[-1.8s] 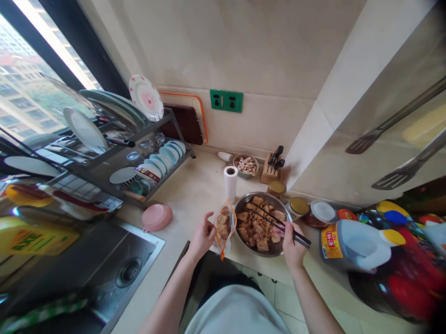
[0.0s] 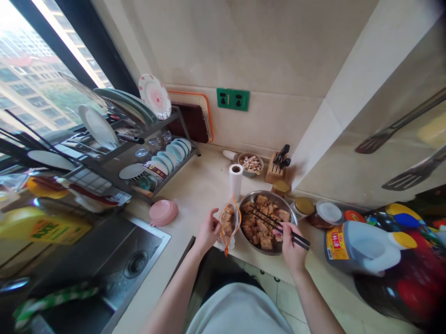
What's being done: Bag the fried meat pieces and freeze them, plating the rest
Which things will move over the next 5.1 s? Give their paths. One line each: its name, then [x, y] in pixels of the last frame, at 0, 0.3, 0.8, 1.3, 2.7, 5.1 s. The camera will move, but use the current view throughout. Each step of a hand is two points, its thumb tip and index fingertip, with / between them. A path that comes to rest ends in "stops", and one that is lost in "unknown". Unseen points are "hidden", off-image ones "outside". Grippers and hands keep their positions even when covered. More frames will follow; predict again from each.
pair of black chopsticks: [280, 226] [288, 222] [281, 206] [278, 205] [289, 249] [272, 239]
orange-trimmed zip bag of meat: [228, 225] [229, 224] [229, 224] [228, 223] [210, 206] [208, 207]
white roll of plastic bags: [236, 181] [236, 181] [236, 181] [236, 181] [236, 181] [230, 269]
left hand: [220, 224]/[219, 211] [220, 225]/[219, 211] [220, 225]/[219, 211] [222, 222]/[219, 212] [197, 189]/[200, 185] [222, 306]/[239, 264]
right hand: [286, 226]/[281, 225] [299, 217]/[296, 220] [291, 191]/[290, 199] [288, 192]/[288, 199] [294, 264]/[286, 256] [239, 265]/[243, 253]

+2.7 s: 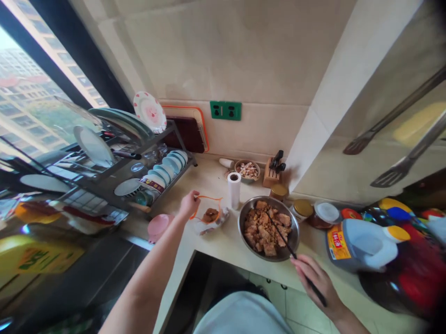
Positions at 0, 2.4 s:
pair of black chopsticks: [293, 253] [275, 244]
white roll of plastic bags: [234, 189] [236, 279]
left hand: [196, 200]/[199, 195] [232, 321]/[245, 274]
right hand: [299, 268]/[290, 260] [245, 276]/[248, 262]

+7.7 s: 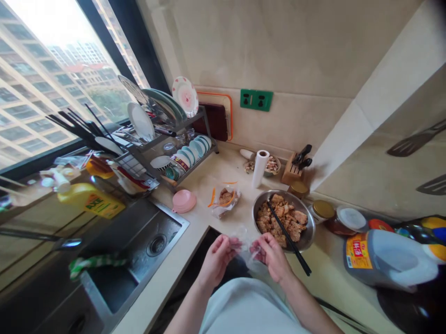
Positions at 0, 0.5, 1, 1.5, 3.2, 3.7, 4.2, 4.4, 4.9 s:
pair of black chopsticks: [288, 238] [288, 238] [288, 238] [288, 238] [309, 246] [297, 269] [300, 253] [259, 250] [323, 212]
thin clear plastic bag: [247, 249] [227, 248] [228, 256] [234, 231] stops
small fried meat piece: hidden hidden hidden hidden hidden hidden [250, 215] [234, 225] [235, 226]
left hand: [230, 238]/[229, 244] [219, 237]/[215, 240] [219, 243]/[218, 248] [219, 223]/[221, 229] [230, 233]/[229, 233] [231, 233]/[229, 233] [231, 227]/[232, 228] [228, 226]/[229, 223] unknown
right hand: [254, 237]/[258, 244] [234, 253]/[240, 249] [237, 252]/[243, 254] [296, 284]/[298, 288] [302, 238]/[302, 245] [290, 259]/[282, 262] [300, 249]/[295, 248] [259, 252]/[255, 255] [331, 207]/[329, 210]

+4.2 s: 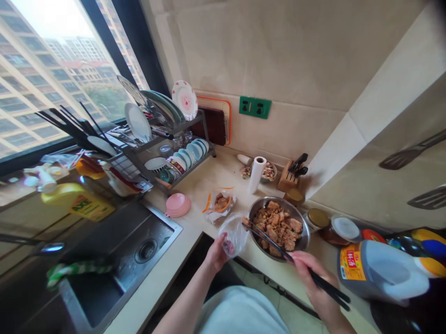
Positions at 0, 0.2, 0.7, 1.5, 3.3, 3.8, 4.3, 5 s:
pair of black chopsticks: [296, 264] [254, 260] [320, 222] [315, 228] [302, 237] [291, 223] [288, 225] [348, 270]
small fried meat piece: [246, 223] [230, 233] [231, 234] [232, 234] [230, 232] [230, 232] [230, 232] hidden
fried meat piece: hidden hidden hidden hidden hidden [259, 229] [243, 222] [228, 228]
right hand: [297, 261]/[291, 259] [254, 263]/[250, 266] [328, 218]/[325, 220] [324, 223]/[318, 224] [310, 230]/[305, 234] [295, 209]/[296, 217] [300, 217]/[295, 222] [356, 262]/[348, 263]

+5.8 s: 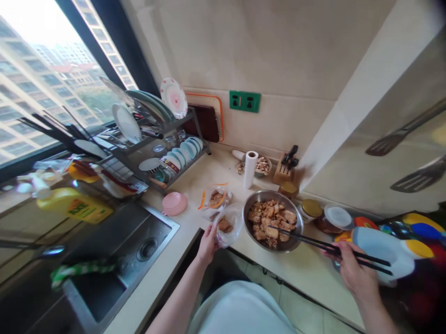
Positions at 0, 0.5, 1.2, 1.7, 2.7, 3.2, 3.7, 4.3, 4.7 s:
pair of black chopsticks: [331, 249] [268, 222] [308, 234] [316, 234] [301, 235] [300, 233] [305, 233] [285, 238] [333, 245]
fried meat piece: [272, 232] [230, 215] [232, 213] [233, 213] [233, 214] [233, 213] [234, 213] hidden hidden
fried meat piece: hidden hidden hidden hidden hidden [256, 218] [248, 211] [225, 221] hidden
right hand: [336, 241]/[331, 243] [273, 218]/[270, 221] [310, 228]/[305, 231] [320, 227]/[315, 228] [301, 226]/[297, 228] [305, 227]/[301, 230] [314, 227]/[310, 230] [292, 233]/[287, 234] [330, 242]/[328, 240]

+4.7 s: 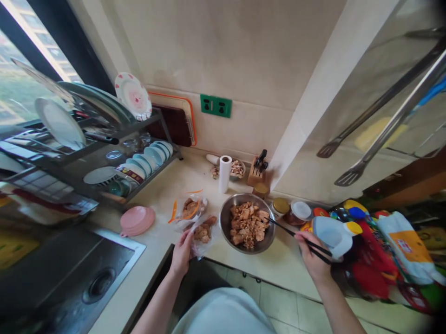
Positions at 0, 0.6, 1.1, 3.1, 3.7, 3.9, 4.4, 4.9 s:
pair of black chopsticks: [300, 238] [303, 232] [300, 234] hidden [239, 195] [283, 204] [288, 234] [282, 231]
thin clear plastic bag: [202, 235] [203, 235] [203, 235] [191, 238] [204, 224] [202, 226] [204, 222] [213, 222]
right hand: [297, 236]/[296, 234] [307, 227]/[301, 228] [308, 227]/[301, 232] unknown

